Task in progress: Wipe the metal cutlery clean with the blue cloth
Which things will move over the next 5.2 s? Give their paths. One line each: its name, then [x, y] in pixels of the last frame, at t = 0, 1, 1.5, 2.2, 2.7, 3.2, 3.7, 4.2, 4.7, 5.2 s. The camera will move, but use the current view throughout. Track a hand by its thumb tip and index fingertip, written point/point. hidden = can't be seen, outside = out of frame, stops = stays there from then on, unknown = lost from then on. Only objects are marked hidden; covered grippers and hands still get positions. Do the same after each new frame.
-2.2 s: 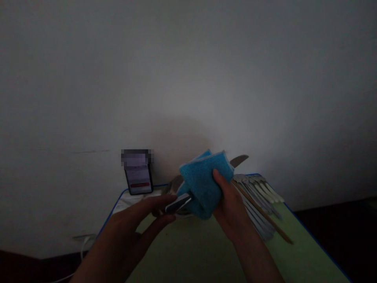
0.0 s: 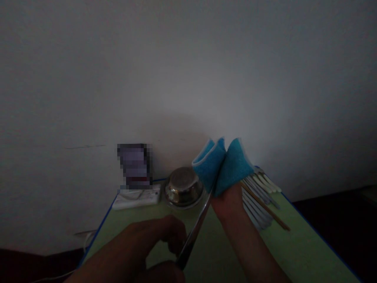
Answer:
metal table knife: [206, 204] [197, 190] [196, 188] [196, 184] [198, 186] [167, 208] [198, 184] [206, 150] [157, 181] [181, 191]
folded blue cloth: [223, 166] [211, 162] [213, 156] [212, 153] [212, 154] [177, 177] [215, 154] [177, 174] [177, 220] [219, 217]
left hand: [181, 264]/[180, 251] [167, 228]/[172, 235] [166, 225]/[168, 235] [166, 224]/[164, 237] [161, 229]/[163, 242] [157, 225]/[158, 233] [164, 227]/[166, 229] [169, 214]/[164, 220] [149, 183]/[150, 176] [142, 189]/[130, 172]
right hand: [224, 159]/[218, 154] [216, 160]/[213, 149] [224, 159]/[216, 147] [228, 153]/[218, 147] [227, 153]/[218, 151] [192, 170]/[187, 168] [227, 153]/[221, 151] [193, 169]/[186, 168] [182, 199]/[177, 205] [215, 202]/[213, 207]

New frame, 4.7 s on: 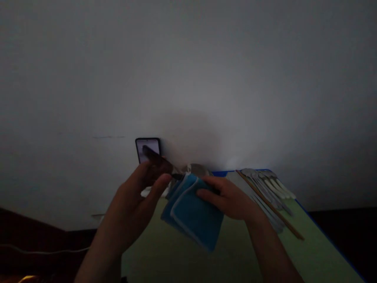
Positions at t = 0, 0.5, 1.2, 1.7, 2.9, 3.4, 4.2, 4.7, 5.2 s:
metal table knife: [176, 173] [198, 185] [195, 196] [200, 199] [212, 194] [214, 197] [214, 194] [215, 198] [216, 200]
folded blue cloth: [194, 211] [233, 215] [223, 220] [226, 230] [255, 224] [258, 224] [258, 224] [260, 224] [261, 226]
left hand: [170, 173]/[169, 167] [163, 178]/[153, 161] [184, 198]/[183, 196] [197, 204]/[199, 208] [170, 194]/[170, 186] [169, 199]/[177, 192] [168, 196]/[177, 191] [166, 200]/[174, 194] [163, 202]/[174, 198]
right hand: [199, 192]/[193, 197] [230, 199]/[227, 204] [218, 206]/[216, 206] [219, 212]/[217, 212] [236, 199]/[237, 206] [239, 200]/[239, 207] [237, 198]/[238, 205] [240, 200]/[238, 204] [242, 201]/[239, 206]

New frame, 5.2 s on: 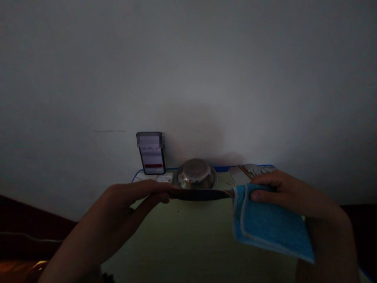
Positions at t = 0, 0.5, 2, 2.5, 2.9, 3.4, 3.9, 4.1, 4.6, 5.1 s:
metal table knife: [223, 194] [222, 194] [222, 196] [221, 195] [221, 195] [221, 193] [209, 199] [208, 199] [195, 190] [217, 194]
folded blue cloth: [271, 222] [271, 222] [270, 222] [269, 221] [270, 221] [269, 221] [249, 222] [248, 224] [225, 224] [257, 217]
left hand: [167, 196]/[178, 191] [168, 197]/[178, 191] [165, 199]/[176, 196] [166, 200]/[175, 196] [166, 199]/[175, 197] [166, 197]/[176, 193] [184, 199]/[194, 196] [193, 203]/[203, 201] [191, 187]/[191, 191] [172, 194]/[171, 200]
right hand: [250, 196]/[246, 200] [250, 197]/[247, 201] [249, 197]/[246, 202] [248, 196]/[246, 202] [247, 195]/[244, 199] [245, 193]/[244, 197] [227, 198]/[237, 207] [225, 199]/[233, 208] [214, 205]/[218, 206] [243, 200]/[242, 205]

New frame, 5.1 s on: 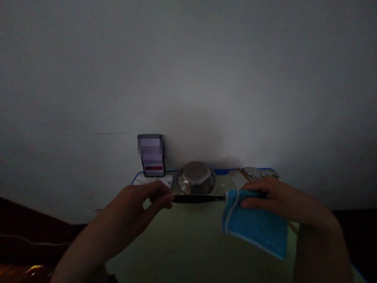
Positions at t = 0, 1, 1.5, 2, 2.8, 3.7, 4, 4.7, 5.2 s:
metal table knife: [216, 198] [201, 203] [211, 196] [208, 199] stops
folded blue cloth: [256, 222] [239, 232] [253, 227] [251, 228] [247, 228] [241, 219] [241, 221] [232, 206] [231, 206]
left hand: [171, 197]/[170, 203] [195, 209]/[203, 205] [175, 201]/[183, 199] [184, 205]/[190, 194] [184, 204]/[188, 196] [185, 200]/[190, 203] [185, 201]/[187, 207] [186, 205]/[192, 204] [188, 204]/[196, 202]
right hand: [242, 204]/[241, 209] [220, 213]/[220, 209] [234, 199]/[235, 204] [232, 211]/[232, 204] [233, 212]/[230, 209] [234, 209]/[227, 208] [232, 209]/[224, 207] [233, 200]/[227, 201] [231, 201]/[225, 203]

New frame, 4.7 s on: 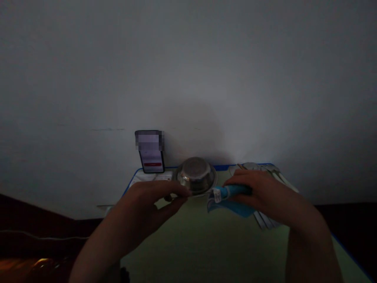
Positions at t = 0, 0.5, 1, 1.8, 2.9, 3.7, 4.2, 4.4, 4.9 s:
metal table knife: [204, 194] [204, 193] [202, 187] [225, 130] [190, 184] [189, 186] [194, 180] [202, 170] [196, 183]
folded blue cloth: [230, 200] [228, 201] [227, 194] [214, 159] [204, 158] [203, 160] [208, 156] [208, 163] [211, 161]
left hand: [184, 200]/[190, 199] [185, 199]/[194, 197] [184, 193]/[191, 187] [187, 190]/[187, 191] [194, 193]/[191, 195] [194, 191]/[194, 188] [192, 186]/[187, 196] [192, 186]/[187, 196] [193, 189]/[190, 197]
right hand: [231, 195]/[225, 196] [229, 196]/[223, 198] [227, 191]/[222, 191] [223, 152]/[213, 151] [221, 156]/[209, 149] [216, 156]/[206, 152] [218, 162]/[218, 155] [217, 158]/[218, 161] [203, 164]/[203, 156]

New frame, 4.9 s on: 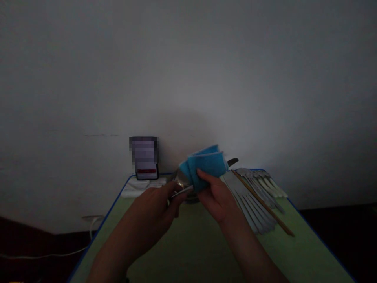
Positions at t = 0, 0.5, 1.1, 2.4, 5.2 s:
metal table knife: [188, 189] [193, 196] [227, 143] [232, 195] [225, 247]
folded blue cloth: [204, 167] [202, 168] [190, 165] [209, 229] [251, 200]
left hand: [186, 195]/[183, 203] [189, 204]/[183, 223] [187, 195]/[179, 219] [205, 258]/[206, 267] [210, 267]/[214, 273]
right hand: [196, 170]/[196, 162] [203, 165]/[199, 159] [199, 165]/[192, 161] [221, 229]/[211, 218] [260, 200]/[253, 199]

